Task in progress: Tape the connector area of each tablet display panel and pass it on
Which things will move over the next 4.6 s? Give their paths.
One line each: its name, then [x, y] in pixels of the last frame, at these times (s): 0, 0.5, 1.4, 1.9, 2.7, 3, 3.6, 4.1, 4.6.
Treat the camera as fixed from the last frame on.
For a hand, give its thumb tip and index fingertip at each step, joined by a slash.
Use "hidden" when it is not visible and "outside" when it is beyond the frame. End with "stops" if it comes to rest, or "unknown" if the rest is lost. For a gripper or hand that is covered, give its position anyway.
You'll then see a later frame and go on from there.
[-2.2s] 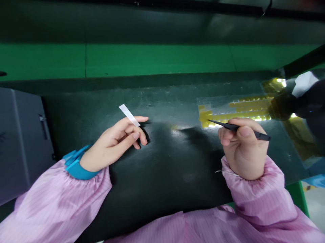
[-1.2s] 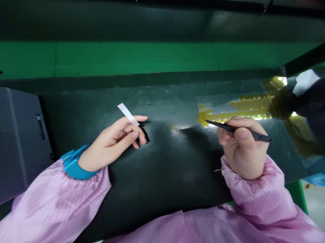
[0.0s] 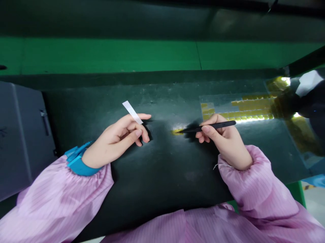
black tweezers: [207, 128] [212, 125] [226, 121] [229, 121] [228, 120] stops
small yellow tape piece: [177, 132] [182, 127] [194, 121] [196, 119] [195, 119] [195, 119] [196, 120] stops
right hand: [200, 126]/[204, 129] [207, 121]/[210, 126] [221, 117]/[224, 123] [224, 116]/[226, 123] [222, 115]/[225, 123] [222, 115]/[224, 123] [223, 116]/[225, 126] [223, 117]/[227, 128] [223, 118]/[227, 128]

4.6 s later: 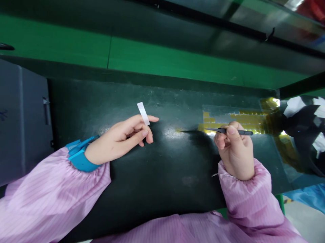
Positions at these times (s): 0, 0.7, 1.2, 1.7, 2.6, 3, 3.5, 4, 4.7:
black tweezers: [229, 132] [229, 132] [229, 132] [229, 132] [229, 133] [227, 135] [205, 134] [200, 136] [199, 137]
white tape strip: [144, 113] [144, 114] [144, 113] [144, 114] [144, 114] [140, 109] [153, 119] [152, 119] [148, 117]
small yellow tape piece: [201, 128] [200, 128] [201, 128] [200, 129] [199, 128] [197, 131] [180, 134] [175, 139] [174, 139]
left hand: [147, 132]/[159, 121] [148, 133]/[160, 121] [148, 133]/[159, 121] [148, 134]/[159, 122] [149, 134]/[160, 121] [150, 132]/[157, 116] [166, 137]/[168, 122] [166, 137]/[168, 126] [161, 136]/[164, 122]
right hand: [227, 127]/[228, 137] [226, 128]/[227, 136] [227, 127]/[227, 137] [225, 128]/[226, 136] [225, 128]/[227, 135] [224, 131]/[226, 137] [200, 128]/[206, 135] [196, 133]/[202, 138] [193, 133]/[201, 139]

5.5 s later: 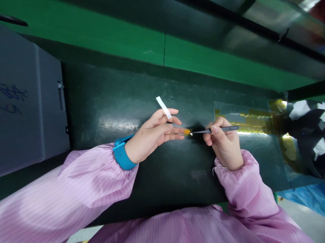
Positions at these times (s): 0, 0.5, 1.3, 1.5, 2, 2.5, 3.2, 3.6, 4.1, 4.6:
black tweezers: [214, 130] [218, 129] [226, 130] stops
small yellow tape piece: [187, 132] [191, 131] [198, 126] [198, 126] [198, 127] [198, 126] stops
right hand: [210, 126]/[215, 133] [215, 125]/[218, 133] [223, 125]/[225, 133] [224, 125]/[226, 133] [224, 126]/[225, 133] [225, 126]/[227, 132] [225, 126]/[227, 131] [223, 126]/[226, 131] stops

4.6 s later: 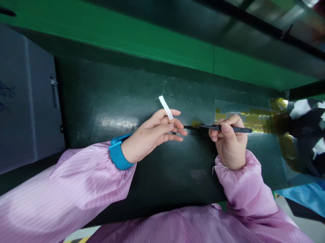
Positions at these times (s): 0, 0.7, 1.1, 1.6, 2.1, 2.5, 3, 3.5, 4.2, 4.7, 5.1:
black tweezers: [226, 128] [236, 140] [236, 140] [234, 138] [225, 131] [231, 129] [216, 125] [221, 127] [220, 129] [222, 128] [241, 119]
white tape strip: [166, 107] [183, 125] [183, 125] [179, 121] [165, 115] [166, 116] [134, 103] hidden hidden hidden [144, 94]
small yellow tape piece: [196, 124] [203, 135] [203, 136] [198, 133] [199, 131] [201, 128] [195, 125] [196, 128] [191, 129] [197, 129] [215, 121]
left hand: [178, 126]/[180, 115] [191, 152]/[187, 145] [189, 151]/[187, 145] [189, 142]/[188, 140] [173, 129]/[171, 124] [171, 129]/[170, 124] [152, 129]/[154, 109] unknown
right hand: [222, 124]/[224, 130] [237, 135]/[235, 141] [236, 136]/[236, 141] [231, 134]/[230, 140] [238, 127]/[215, 129] [238, 122]/[218, 125] [225, 120]/[208, 123] [226, 120]/[216, 126] [226, 121]/[217, 126] [226, 119]/[217, 125] [253, 110]/[230, 117]

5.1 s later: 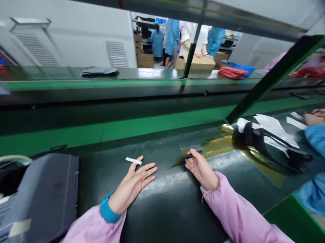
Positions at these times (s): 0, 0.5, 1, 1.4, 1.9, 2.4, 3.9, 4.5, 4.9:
black tweezers: [192, 155] [193, 157] [191, 159] [191, 160] [189, 161] stops
white tape strip: [134, 161] [139, 162] [141, 165] stops
small yellow tape piece: [179, 162] [186, 161] [186, 162] [187, 161] [184, 166] stops
left hand: [147, 170]/[143, 155] [146, 171]/[147, 163] [146, 172]/[149, 166] [148, 173]/[149, 168] stops

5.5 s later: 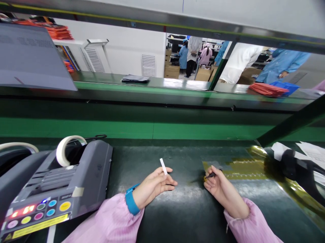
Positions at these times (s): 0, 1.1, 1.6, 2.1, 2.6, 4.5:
black tweezers: [212, 174] [215, 181] [212, 161] [221, 157] [221, 159] [251, 162]
small yellow tape piece: [205, 179] [208, 196] [200, 154] [224, 145] [225, 147] [230, 163]
left hand: [171, 175]/[171, 172] [171, 178]/[172, 175] [172, 173]/[172, 169] [173, 171]/[170, 164] [170, 172]/[169, 165] unknown
right hand: [211, 165]/[211, 173] [215, 173]/[217, 180] [221, 162]/[217, 161] [219, 163]/[218, 162] [219, 164]/[218, 163] [245, 157]/[243, 163]

